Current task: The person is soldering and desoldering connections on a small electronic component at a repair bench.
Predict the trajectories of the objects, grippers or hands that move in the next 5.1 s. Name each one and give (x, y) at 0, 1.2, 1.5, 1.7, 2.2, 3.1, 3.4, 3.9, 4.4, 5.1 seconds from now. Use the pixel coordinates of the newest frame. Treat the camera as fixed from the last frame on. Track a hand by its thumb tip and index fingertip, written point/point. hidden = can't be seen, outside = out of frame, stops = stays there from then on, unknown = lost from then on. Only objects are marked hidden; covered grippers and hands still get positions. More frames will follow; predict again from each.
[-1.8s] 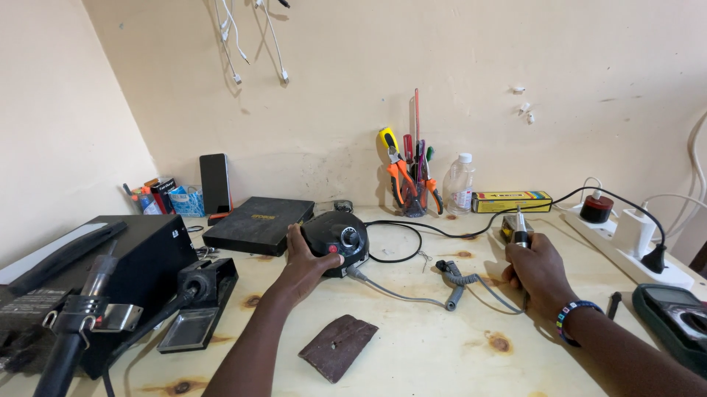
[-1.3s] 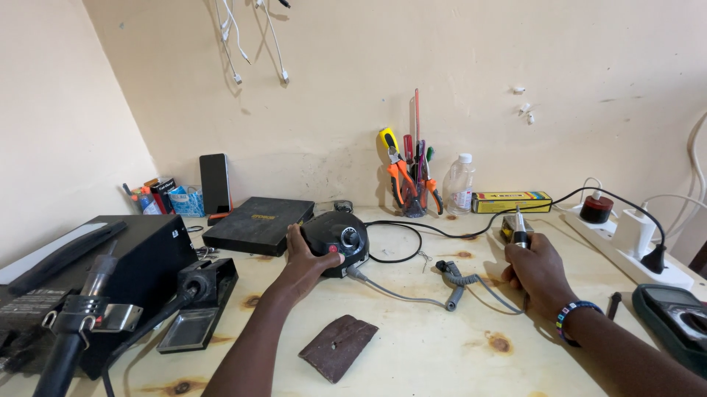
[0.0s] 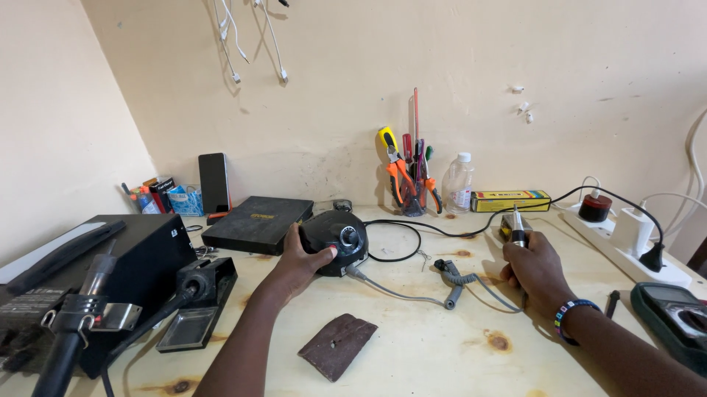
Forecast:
left hand: (338, 249)/(295, 225) (335, 243)/(297, 224) (334, 241)/(297, 223) (335, 241)/(298, 223) (322, 227)/(297, 223) (317, 228)/(297, 223) (317, 228)/(297, 223) (314, 229)/(297, 225) (326, 227)/(320, 209) (358, 245)/(353, 228)
right hand: (506, 256)/(511, 248) (503, 255)/(506, 245) (504, 256)/(506, 244) (504, 256)/(508, 242) (504, 256)/(507, 244) (504, 256)/(507, 245) (504, 256)/(506, 246) (504, 246)/(504, 237) (515, 233)/(508, 223) (509, 234)/(504, 226)

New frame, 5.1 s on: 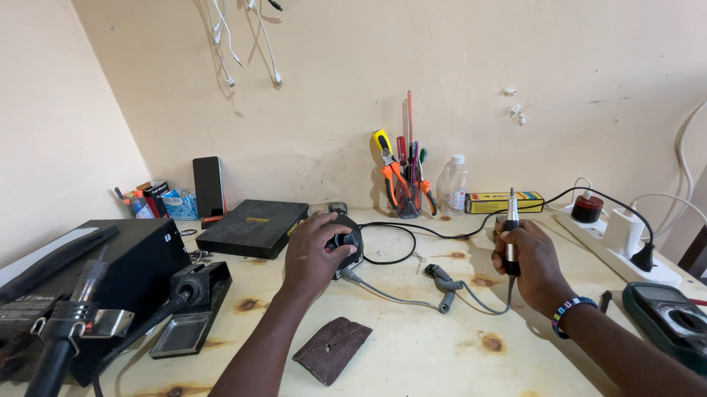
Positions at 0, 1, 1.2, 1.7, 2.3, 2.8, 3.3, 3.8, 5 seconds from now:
black and silver rotary drill handpiece: (511, 232) (511, 232) (511, 233) (511, 233) (511, 233) (510, 233) (510, 232) (518, 216) (507, 209)
left hand: (352, 247)/(347, 230) (350, 245)/(350, 231) (349, 242)/(349, 231) (346, 240)/(353, 231) (308, 223)/(304, 219) (307, 224)/(303, 221) (306, 222)/(303, 220) (295, 225)/(302, 240) (296, 225)/(288, 234)
right hand: (502, 235)/(496, 227) (502, 236)/(496, 228) (501, 236)/(495, 228) (501, 236)/(494, 228) (501, 235)/(495, 227) (500, 235)/(495, 227) (501, 235)/(495, 226) (520, 218)/(501, 219) (510, 219)/(488, 207)

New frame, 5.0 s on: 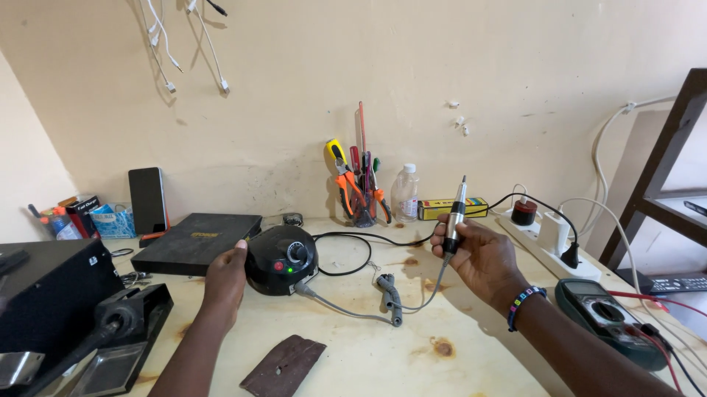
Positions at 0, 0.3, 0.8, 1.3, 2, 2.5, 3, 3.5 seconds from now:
black and silver rotary drill handpiece: (455, 218) (457, 220) (463, 221) (470, 223) (467, 224) stops
left hand: (245, 241)/(238, 251) (243, 242)/(236, 251) (240, 244)/(239, 251) (240, 254)/(244, 251) (310, 257)/(265, 234) (313, 277)/(260, 234) (315, 282)/(264, 237) (312, 287)/(263, 236)
right hand: (458, 228)/(438, 217) (459, 224)/(442, 217) (464, 228)/(448, 220) (472, 232)/(457, 223) (467, 233)/(453, 227) stops

